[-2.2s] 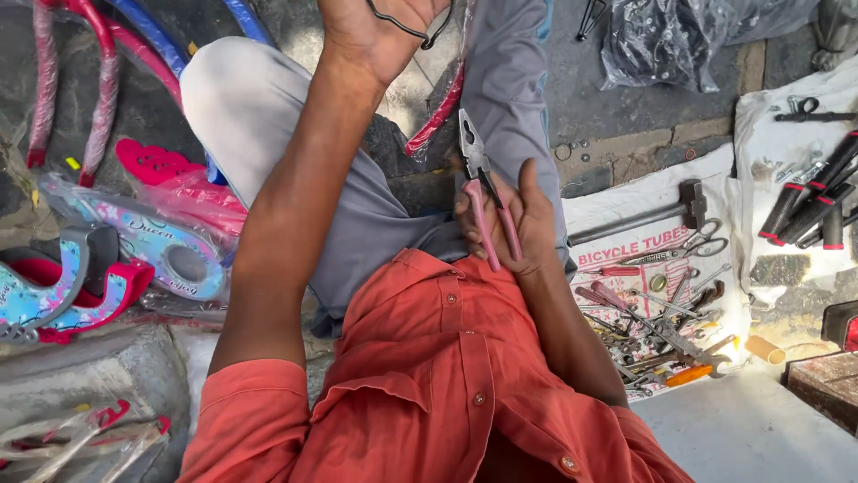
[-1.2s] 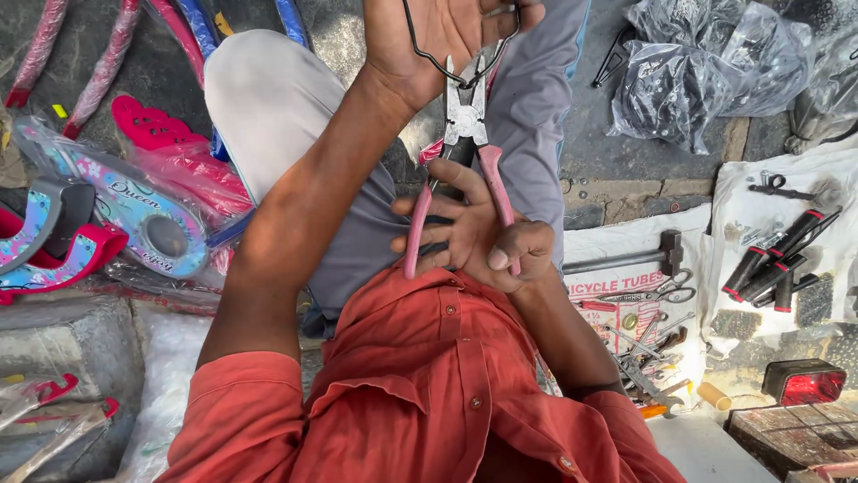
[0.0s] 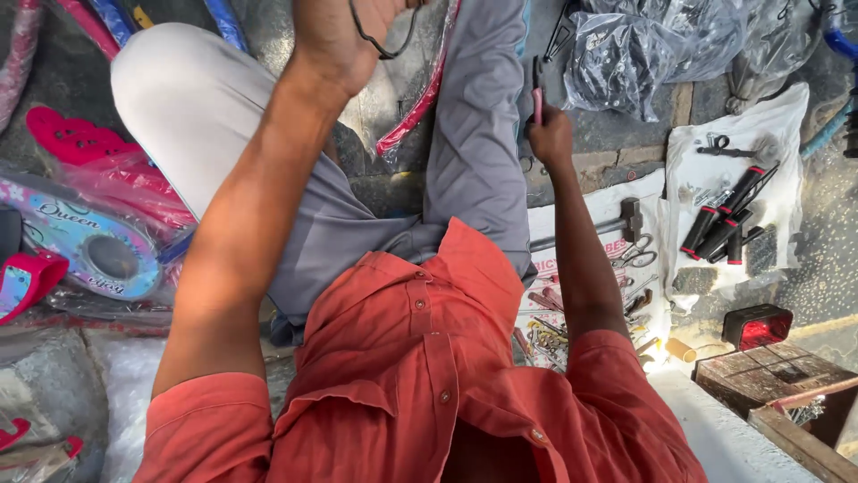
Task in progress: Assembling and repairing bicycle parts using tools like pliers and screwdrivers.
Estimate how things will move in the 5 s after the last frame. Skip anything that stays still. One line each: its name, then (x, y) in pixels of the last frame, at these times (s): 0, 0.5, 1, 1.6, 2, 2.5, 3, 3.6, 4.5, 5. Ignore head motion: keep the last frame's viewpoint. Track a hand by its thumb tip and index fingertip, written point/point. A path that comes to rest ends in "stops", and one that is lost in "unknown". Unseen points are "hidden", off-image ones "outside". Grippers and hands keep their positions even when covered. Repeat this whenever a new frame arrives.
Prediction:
black wire mudguard stay: hidden hidden hidden (475, 86) (435, 55) (510, 33) (645, 146) (612, 211) (586, 192) (589, 153)
pink mudguard in plastic wrap: (434, 78) (434, 78) (434, 78) (461, 59) (503, 50) (550, 105) (500, 140) (468, 140) (471, 151) (499, 143)

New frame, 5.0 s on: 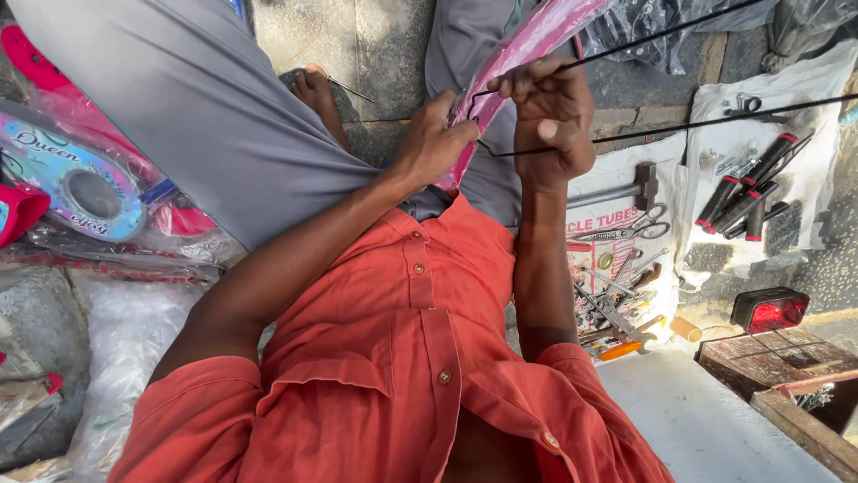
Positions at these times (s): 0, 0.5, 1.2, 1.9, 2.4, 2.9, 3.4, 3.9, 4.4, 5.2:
black wire mudguard stay: (630, 91) (631, 141) (623, 100) (605, 127) (521, 80) (625, 152) (650, 118) (639, 101) (634, 98) (639, 91)
pink mudguard in plastic wrap: (534, 38) (546, 47) (495, 49) (512, 42) (504, 29) (517, 27) (537, 23) (521, 20) (524, 17) (525, 12)
left hand: (473, 128)/(460, 118) (430, 140)/(441, 124) (448, 135)/(452, 115) (453, 129)/(451, 126) (456, 128)/(454, 123) (467, 130)/(470, 114) (468, 132)/(456, 124) (463, 126)/(461, 113) (469, 126)/(468, 105) (467, 125)/(467, 106)
right hand: (546, 132)/(536, 77) (504, 151)/(492, 118) (475, 156)/(448, 119) (596, 105)/(613, 61) (495, 105)/(500, 98) (477, 102)/(484, 94) (524, 90)/(531, 95) (479, 121)/(465, 107) (476, 125)/(466, 114) (488, 119)/(463, 113)

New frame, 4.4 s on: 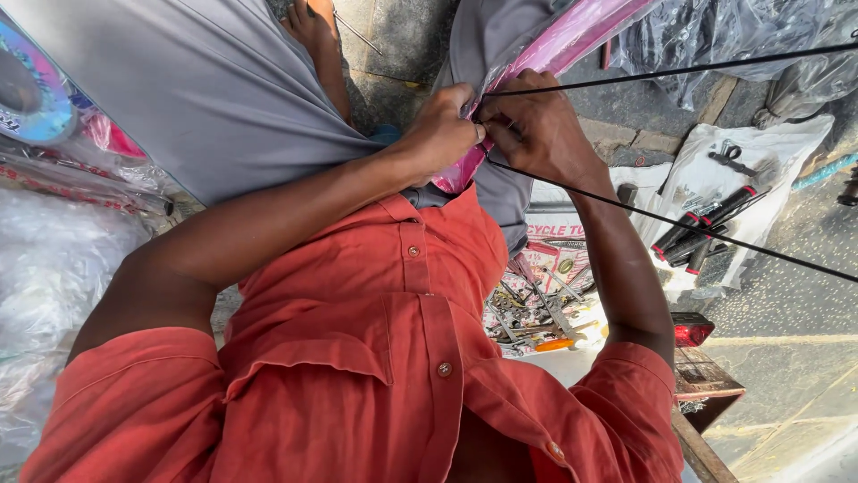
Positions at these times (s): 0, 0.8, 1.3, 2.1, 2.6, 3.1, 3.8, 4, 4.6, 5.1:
black wire mudguard stay: (650, 145) (657, 140) (655, 140) (537, 135) (413, 125) (535, 168) (467, 66) (443, 28) outside hidden
pink mudguard in plastic wrap: (570, 36) (573, 33) (572, 32) (482, 65) (451, 100) (480, 160) (477, 36) (471, 27) outside outside
long screwdriver with pink handle: (550, 297) (550, 297) (550, 297) (550, 297) (550, 297) (550, 297) (539, 291) (612, 313) (453, 196) (466, 214)
left hand: (482, 130)/(484, 107) (481, 129)/(485, 109) (479, 129)/(480, 116) (386, 180)/(396, 176) (402, 232)/(375, 180) (475, 210)/(464, 194) (486, 66)/(468, 44) (471, 79)/(502, 65) (440, 4)/outside (444, 17)/outside
right hand: (493, 132)/(486, 118) (506, 129)/(484, 117) (509, 125)/(485, 110) (496, 154)/(438, 150) (479, 88)/(423, 137) (620, 97)/(535, 73) (557, 293)/(554, 286) (610, 323)/(609, 311) (490, 273)/(510, 258) (510, 287)/(515, 269)

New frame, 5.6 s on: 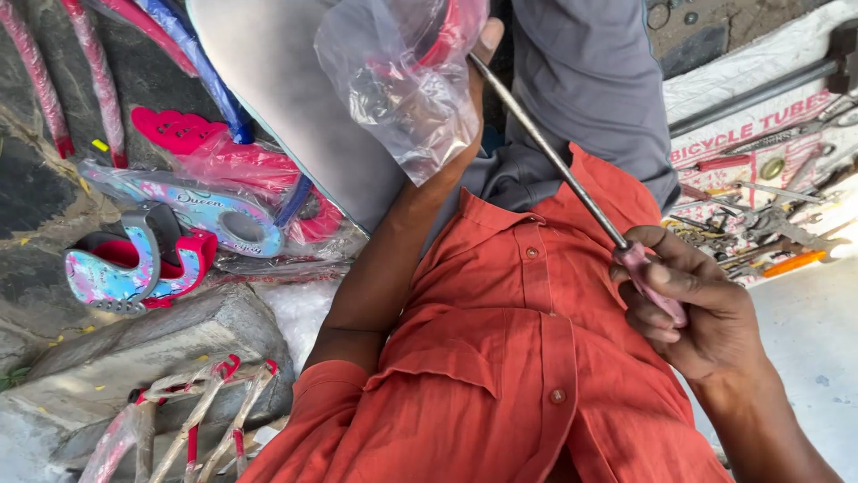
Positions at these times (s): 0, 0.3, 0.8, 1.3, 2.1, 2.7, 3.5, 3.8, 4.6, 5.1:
pink mudguard in plastic wrap: (442, 30) (436, 29) (430, 26) (425, 15) (440, 21) (445, 30) (455, 31) (446, 20) (436, 48) (417, 49)
long screwdriver with pink handle: (579, 192) (574, 186) (569, 188) (567, 180) (577, 186) (573, 194) (568, 204) (565, 196) (577, 216) (569, 210)
left hand: (477, 37)/(453, 19) (485, 36)/(457, 15) (471, 55)/(456, 36) (471, 55)/(456, 39) (459, 121)/(449, 110) (486, 51)/(468, 33) (496, 50)/(477, 24) (494, 57)/(475, 30) (467, 89)/(452, 71) (469, 74)/(453, 56)
right hand: (639, 256)/(654, 244) (629, 263)/(649, 241) (624, 268)/(634, 262) (633, 244)/(639, 229) (648, 266)/(666, 247) (632, 268)/(635, 256) (617, 303)/(616, 290) (651, 276)/(610, 295) (622, 295)/(646, 274) (622, 293)/(641, 268)

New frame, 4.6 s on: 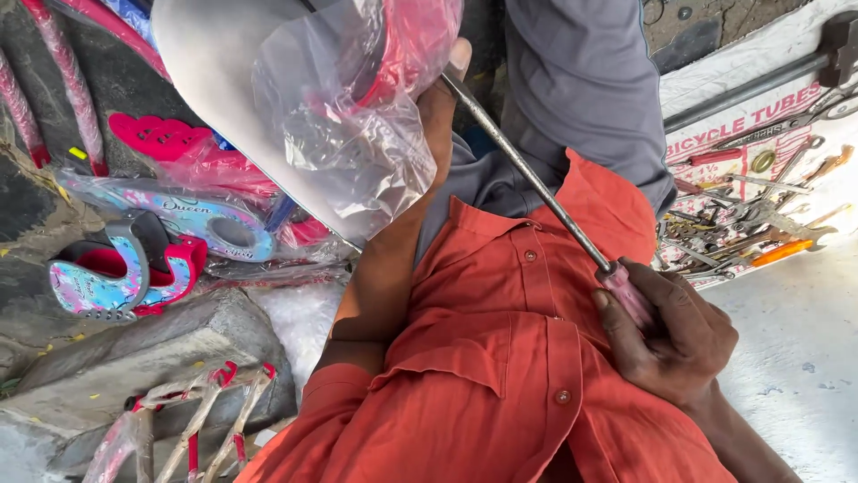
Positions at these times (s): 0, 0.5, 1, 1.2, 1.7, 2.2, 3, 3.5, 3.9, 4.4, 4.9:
pink mudguard in plastic wrap: (413, 40) (394, 41) (382, 27) (381, 29) (390, 26) (385, 23) (371, 7) (354, 8) (342, 15) (329, 12) (311, 19)
long screwdriver with pink handle: (556, 208) (547, 204) (540, 200) (542, 201) (546, 199) (550, 205) (538, 208) (540, 191) (531, 209) (523, 206) (518, 219)
left hand: (447, 83)/(430, 64) (450, 69)/(432, 50) (443, 55)/(419, 19) (443, 50)/(429, 27) (448, 50)/(429, 21) (443, 48)/(422, 15) (434, 23)/(424, 6) (420, 29)/(403, 10) (399, 37)/(369, 8) (394, 40)/(373, 32) (385, 48)/(358, 45)
right hand: (604, 290)/(627, 269) (604, 289)/(622, 263) (618, 266)/(583, 285) (602, 306)/(595, 286) (628, 301)/(602, 280) (600, 272)/(623, 258) (608, 278)/(584, 276) (594, 267)/(605, 243) (592, 291)/(601, 267) (578, 299)/(580, 270) (572, 306)/(598, 274)

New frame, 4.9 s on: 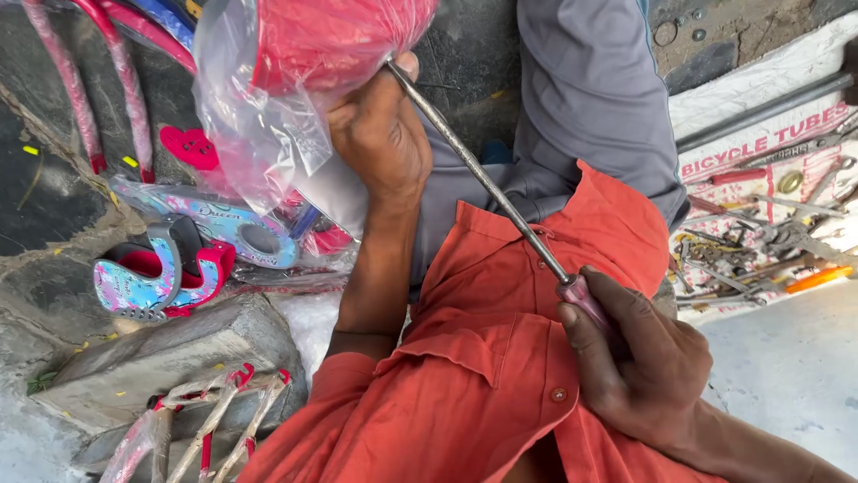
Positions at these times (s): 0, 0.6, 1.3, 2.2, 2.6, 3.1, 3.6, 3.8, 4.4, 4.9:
black wire mudguard stay: hidden hidden (560, 117) outside outside outside outside outside hidden hidden
pink mudguard in plastic wrap: (338, 40) (385, 45) (580, 67) outside outside outside outside outside outside hidden
long screwdriver with pink handle: (512, 215) (674, 167) (838, 222) hidden hidden hidden hidden hidden hidden hidden
left hand: (401, 67)/(377, 62) (410, 99)/(370, 62) (491, 242)/(460, 105) (745, 142)/(682, 35) (750, 1)/outside outside outside outside outside outside
right hand: (569, 311)/(593, 278) (692, 210)/(677, 201) outside outside unknown

